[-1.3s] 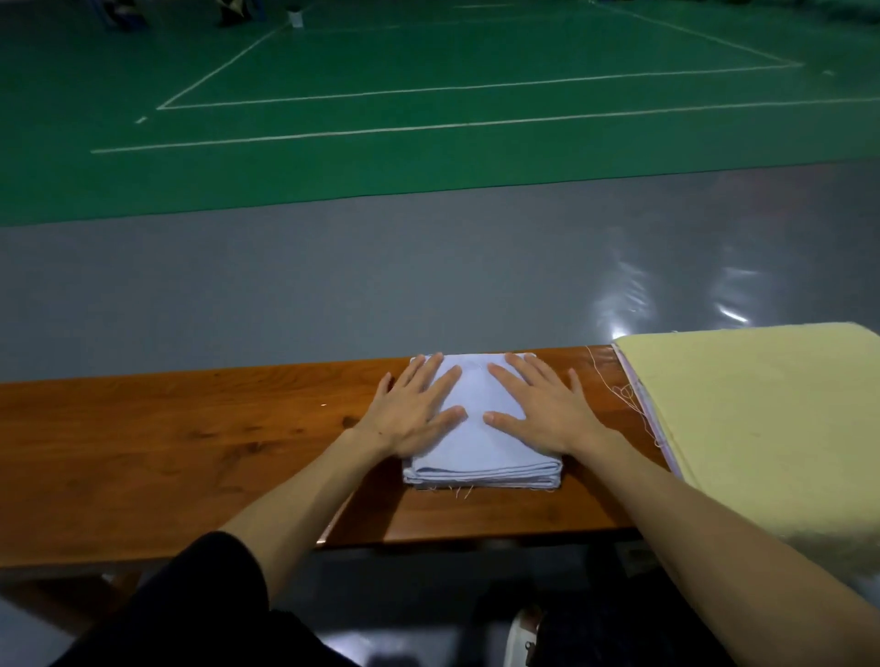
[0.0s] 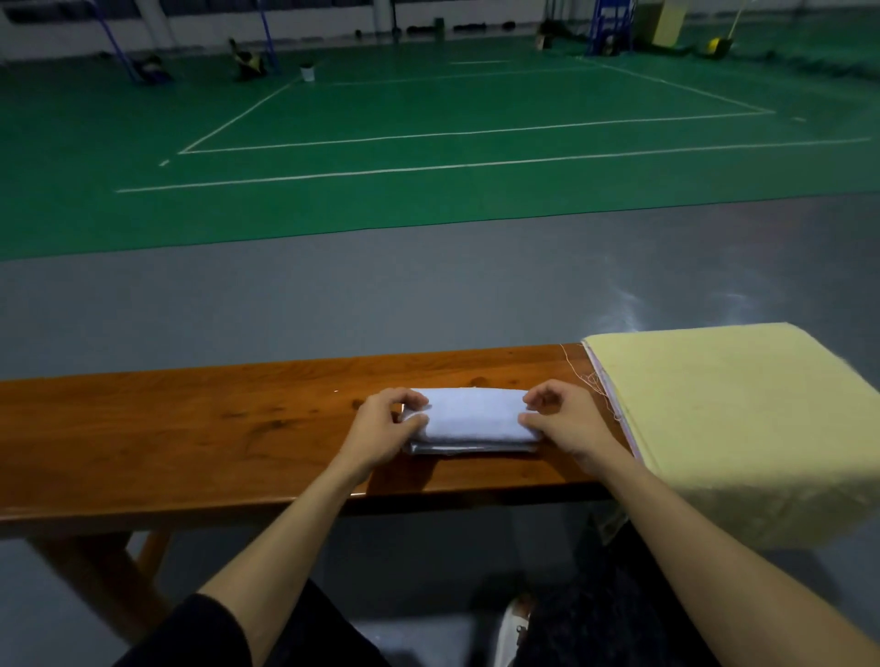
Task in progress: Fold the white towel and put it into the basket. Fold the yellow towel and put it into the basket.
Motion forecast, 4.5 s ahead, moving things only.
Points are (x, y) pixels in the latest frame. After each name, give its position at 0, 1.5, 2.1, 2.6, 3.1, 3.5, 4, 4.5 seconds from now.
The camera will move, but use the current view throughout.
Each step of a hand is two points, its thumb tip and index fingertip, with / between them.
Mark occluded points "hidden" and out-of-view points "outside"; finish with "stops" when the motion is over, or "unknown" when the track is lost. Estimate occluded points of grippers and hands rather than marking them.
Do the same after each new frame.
white towel: (473, 418) (426, 441) outside outside outside outside outside hidden
left hand: (425, 413)/(430, 401) (410, 438)/(384, 404) outside outside outside outside outside (472, 420)/(462, 388)
right hand: (519, 416)/(522, 403) (458, 443)/(467, 406) outside/(1, 620) outside outside outside outside (579, 394)/(593, 370)

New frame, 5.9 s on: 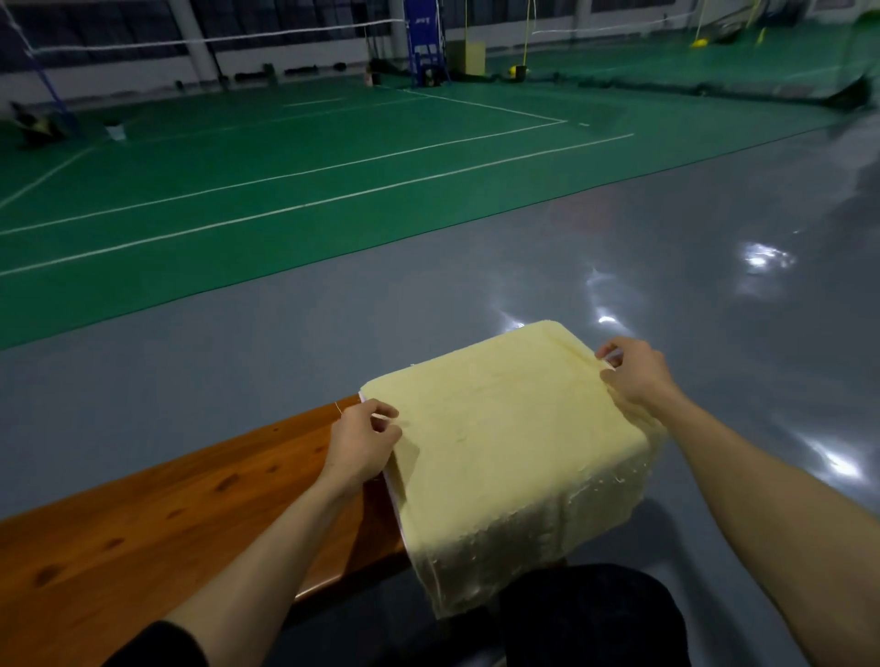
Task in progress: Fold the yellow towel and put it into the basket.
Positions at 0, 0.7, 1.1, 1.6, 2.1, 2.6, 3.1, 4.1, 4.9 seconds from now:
yellow towel: (516, 440) (463, 461) (179, 619) (63, 645) outside outside outside (99, 353) (58, 626)
left hand: (393, 420)/(395, 409) (318, 452)/(329, 409) (33, 617)/(68, 553) outside outside outside outside outside outside
right hand: (608, 372)/(599, 360) (565, 353)/(557, 341) (366, 467)/(362, 459) (281, 516)/(276, 489) (274, 491)/(280, 456) (290, 446)/(289, 433) (292, 421)/(296, 419) (268, 270)/(277, 271) (316, 526)/(327, 516)

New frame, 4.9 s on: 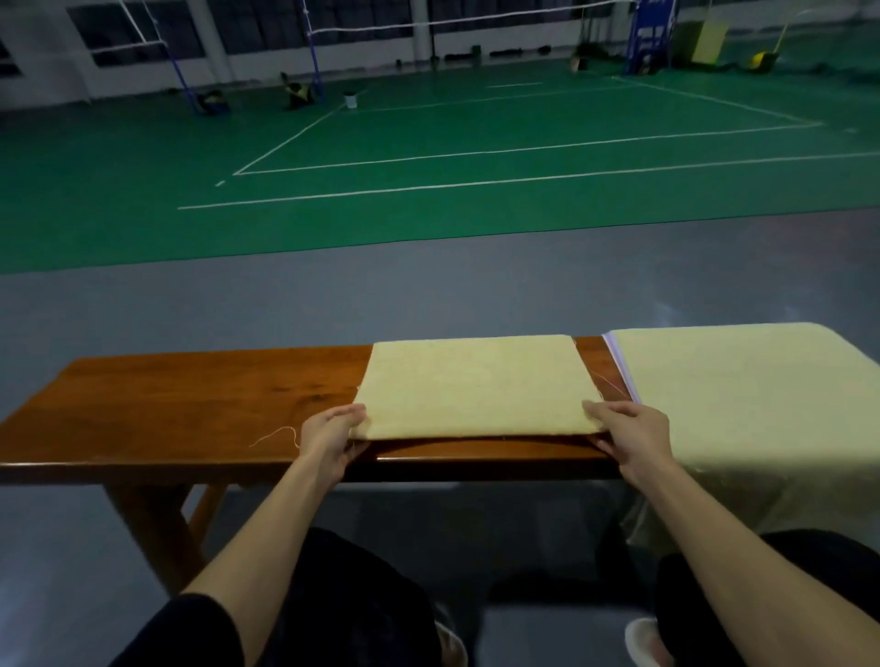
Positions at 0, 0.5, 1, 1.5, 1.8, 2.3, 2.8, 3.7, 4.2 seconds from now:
yellow towel: (476, 389) (469, 428) (475, 420) stops
left hand: (365, 418)/(366, 407) (354, 505)/(365, 427) (376, 402)/(371, 389) (381, 349)/(376, 347) (376, 341)/(373, 339) (375, 368)/(380, 348) (372, 374)/(372, 360) (363, 353)/(362, 352) (370, 355)/(372, 352)
right hand: (586, 410)/(592, 408) (588, 490)/(591, 418) (570, 397)/(582, 385) (558, 342)/(561, 337) (551, 333)/(553, 338) (575, 346)/(574, 340) (569, 361)/(566, 350) (553, 339)/(555, 331) (551, 340)/(549, 339)

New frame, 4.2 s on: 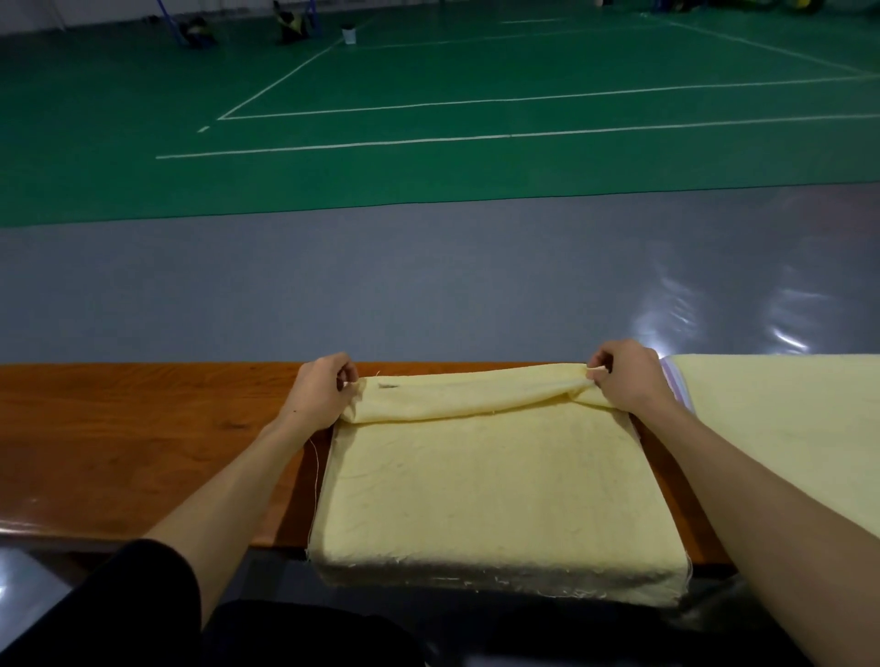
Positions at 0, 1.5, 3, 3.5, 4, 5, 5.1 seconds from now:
yellow towel: (491, 477) (528, 599) (510, 472) (509, 476) (506, 473) (495, 474) (493, 470)
left hand: (353, 382)/(356, 379) (329, 470)/(356, 482) (372, 441)/(378, 417) (359, 456)/(377, 425) (356, 433)/(367, 394) (340, 477)/(342, 447) (345, 457)/(339, 425)
right hand: (592, 368)/(590, 368) (738, 490)/(718, 500) (647, 446)/(638, 415) (637, 447)/(633, 410) (643, 434)/(639, 405) (654, 457)/(652, 441) (642, 441)/(647, 422)

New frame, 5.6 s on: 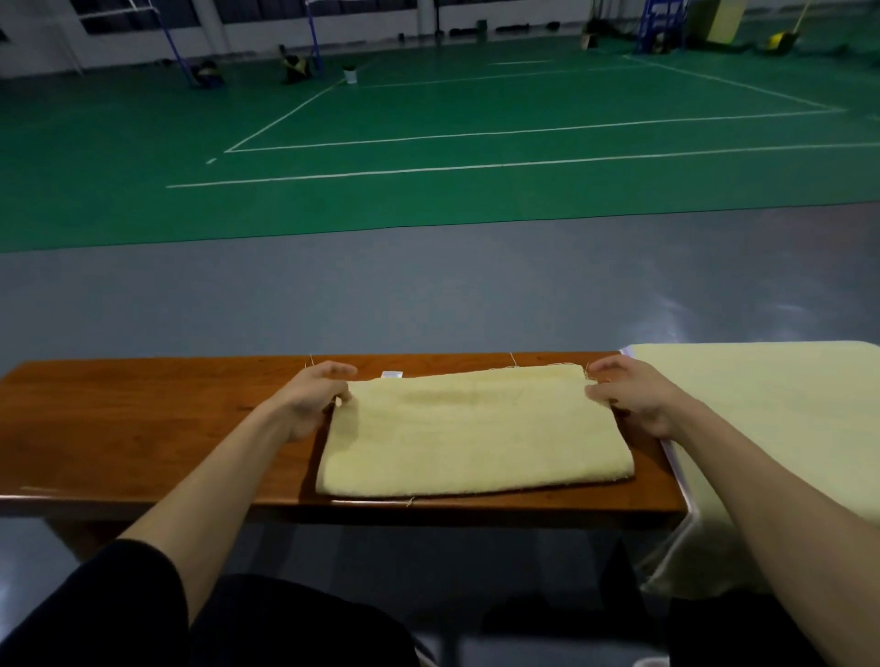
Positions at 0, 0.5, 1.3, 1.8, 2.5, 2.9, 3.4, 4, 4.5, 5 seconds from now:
yellow towel: (474, 432) (474, 432) (474, 426) (472, 424) (500, 432) (499, 433) (428, 419) (421, 404) (450, 402) (452, 399)
left hand: (352, 393)/(361, 373) (358, 387)/(364, 378) (354, 378)/(350, 360) (433, 447)/(423, 392) (580, 365)/(593, 365) (571, 350)/(578, 353) (417, 361)/(417, 354) (359, 414)/(369, 383) (409, 401)/(399, 367) (425, 376)/(425, 355)
right hand: (583, 395)/(585, 373) (582, 387)/(580, 377) (571, 375)/(574, 359) (525, 421)/(546, 373) (611, 436)/(628, 446) (628, 430)/(642, 427) (420, 452)/(432, 432) (438, 433)/(443, 431) (492, 412)/(498, 391) (464, 393)/(478, 357)

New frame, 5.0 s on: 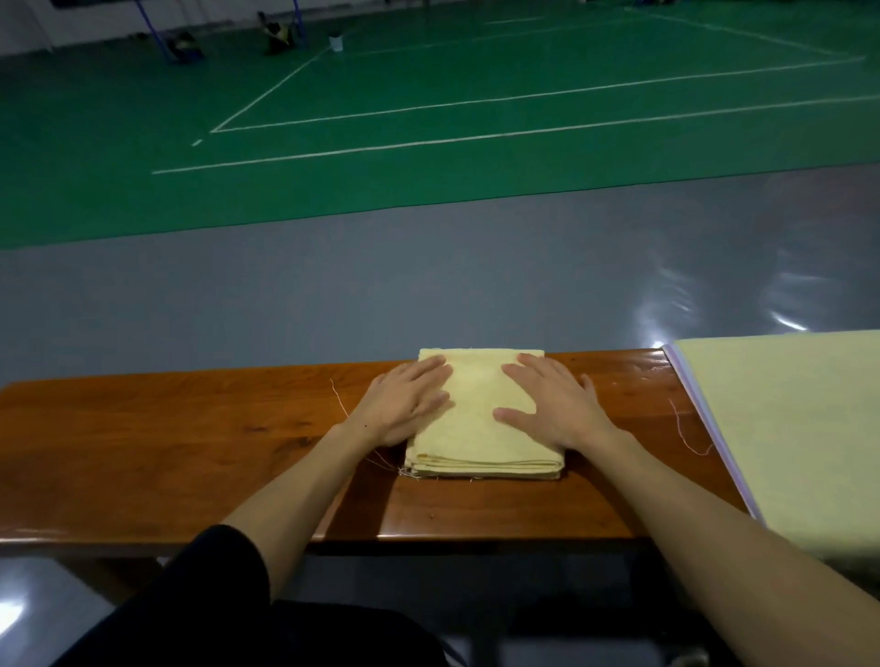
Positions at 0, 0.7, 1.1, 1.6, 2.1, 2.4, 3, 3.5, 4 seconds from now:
yellow towel: (481, 413) (488, 394) (494, 433) (491, 433) (426, 462) (172, 584) outside outside outside
left hand: (453, 392)/(447, 362) (432, 350)/(434, 337) (438, 429)/(438, 413) (467, 442)/(441, 400) (390, 475)/(359, 425) (134, 624)/(71, 586) outside outside outside
right hand: (495, 406)/(506, 363) (542, 349)/(544, 334) (546, 428)/(554, 414) (526, 435)/(535, 402) (464, 460)/(474, 411) (226, 565)/(227, 500) outside outside outside

